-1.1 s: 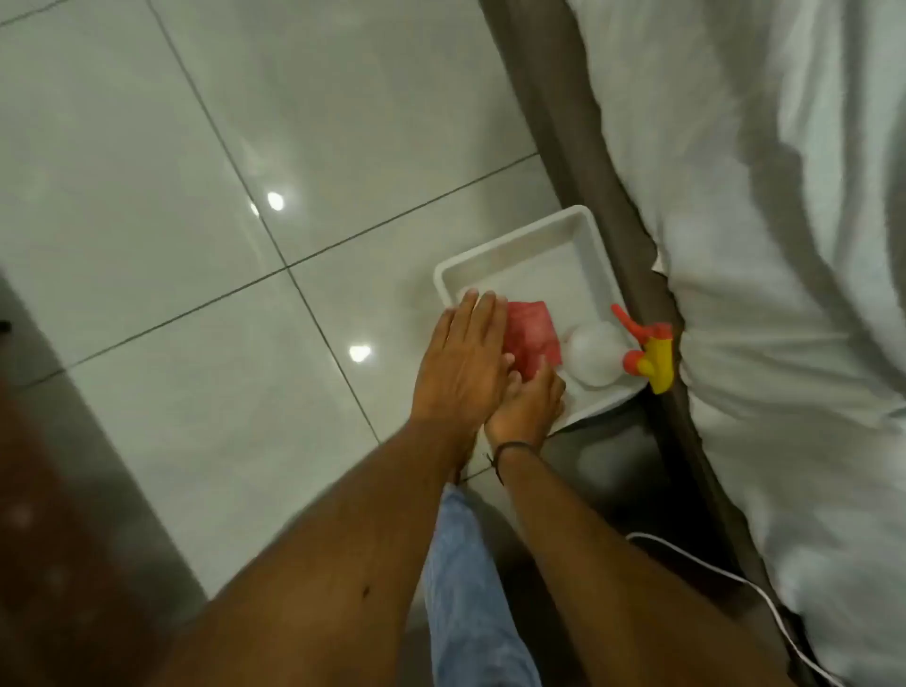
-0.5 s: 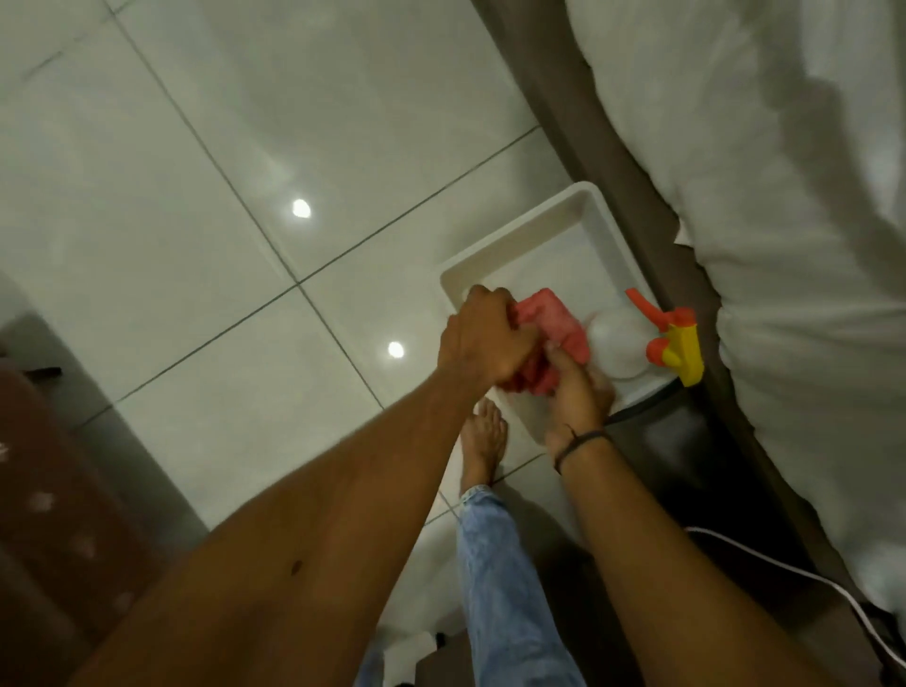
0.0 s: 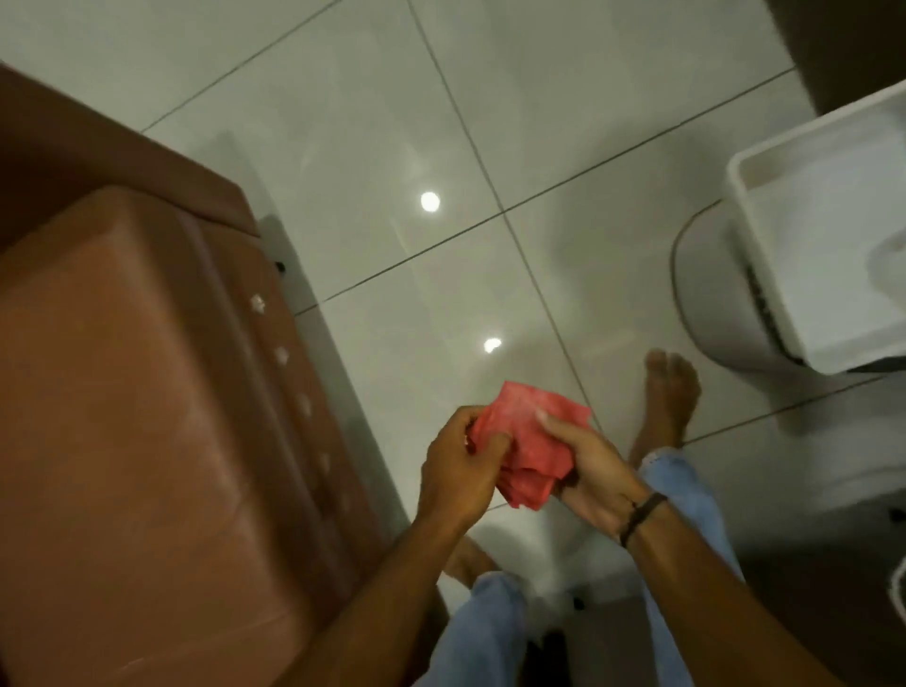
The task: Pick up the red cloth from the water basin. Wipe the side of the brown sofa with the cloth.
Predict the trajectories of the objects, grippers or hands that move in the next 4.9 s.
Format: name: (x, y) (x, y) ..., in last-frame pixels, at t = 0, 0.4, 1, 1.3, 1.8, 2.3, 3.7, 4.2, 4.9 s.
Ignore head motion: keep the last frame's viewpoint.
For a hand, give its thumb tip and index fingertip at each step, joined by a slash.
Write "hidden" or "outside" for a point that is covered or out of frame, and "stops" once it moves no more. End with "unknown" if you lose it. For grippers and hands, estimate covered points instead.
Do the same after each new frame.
red cloth: (529, 441) (391, 519) (365, 550) (309, 468) (307, 439) (300, 394) (266, 318) (253, 282) (245, 294)
left hand: (505, 425)/(501, 413) (240, 490)/(215, 445) (239, 489)/(211, 445) (243, 489)/(213, 443) (233, 480)/(207, 433) (173, 375)/(135, 335) (143, 304)/(113, 262) (139, 268)/(105, 226) (146, 271)/(107, 226)
right hand: (530, 416)/(523, 406) (383, 506)/(397, 482) (352, 547)/(360, 522) (298, 470)/(307, 440) (295, 440)/(302, 414) (287, 394)/(297, 373) (250, 316)/(266, 299) (233, 281)/(248, 268) (232, 296)/(235, 277)

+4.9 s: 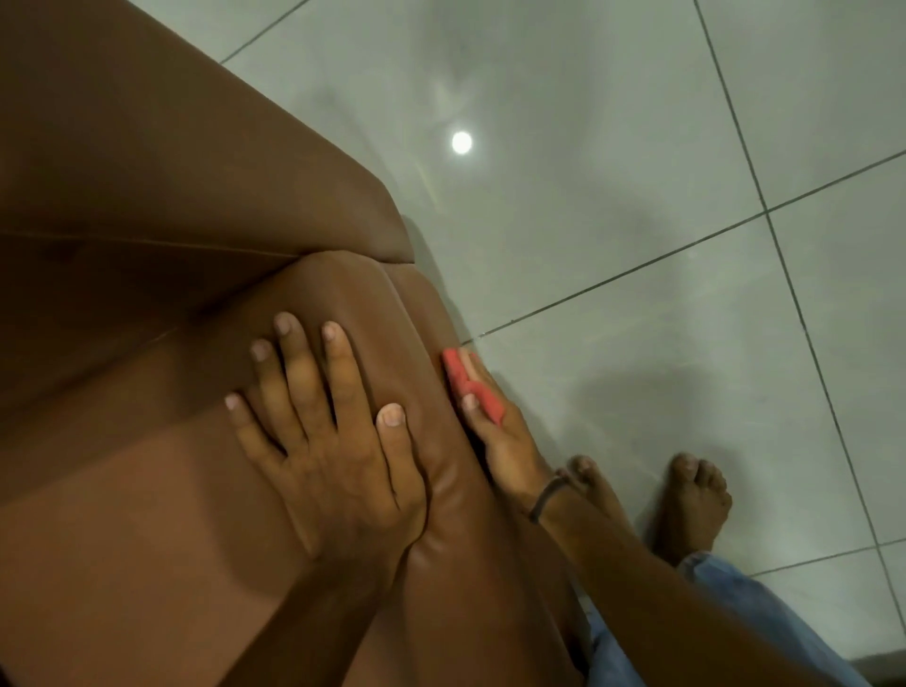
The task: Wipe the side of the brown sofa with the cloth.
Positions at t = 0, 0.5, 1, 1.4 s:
red cloth: (473, 385) (408, 273) (425, 302) (493, 451)
left hand: (384, 404)/(314, 329) (384, 403)/(320, 328) (385, 398)/(317, 325) (399, 446)/(334, 378)
right hand: (458, 392)/(447, 352) (387, 272)/(389, 251) (409, 297)/(398, 267) (482, 455)/(473, 407)

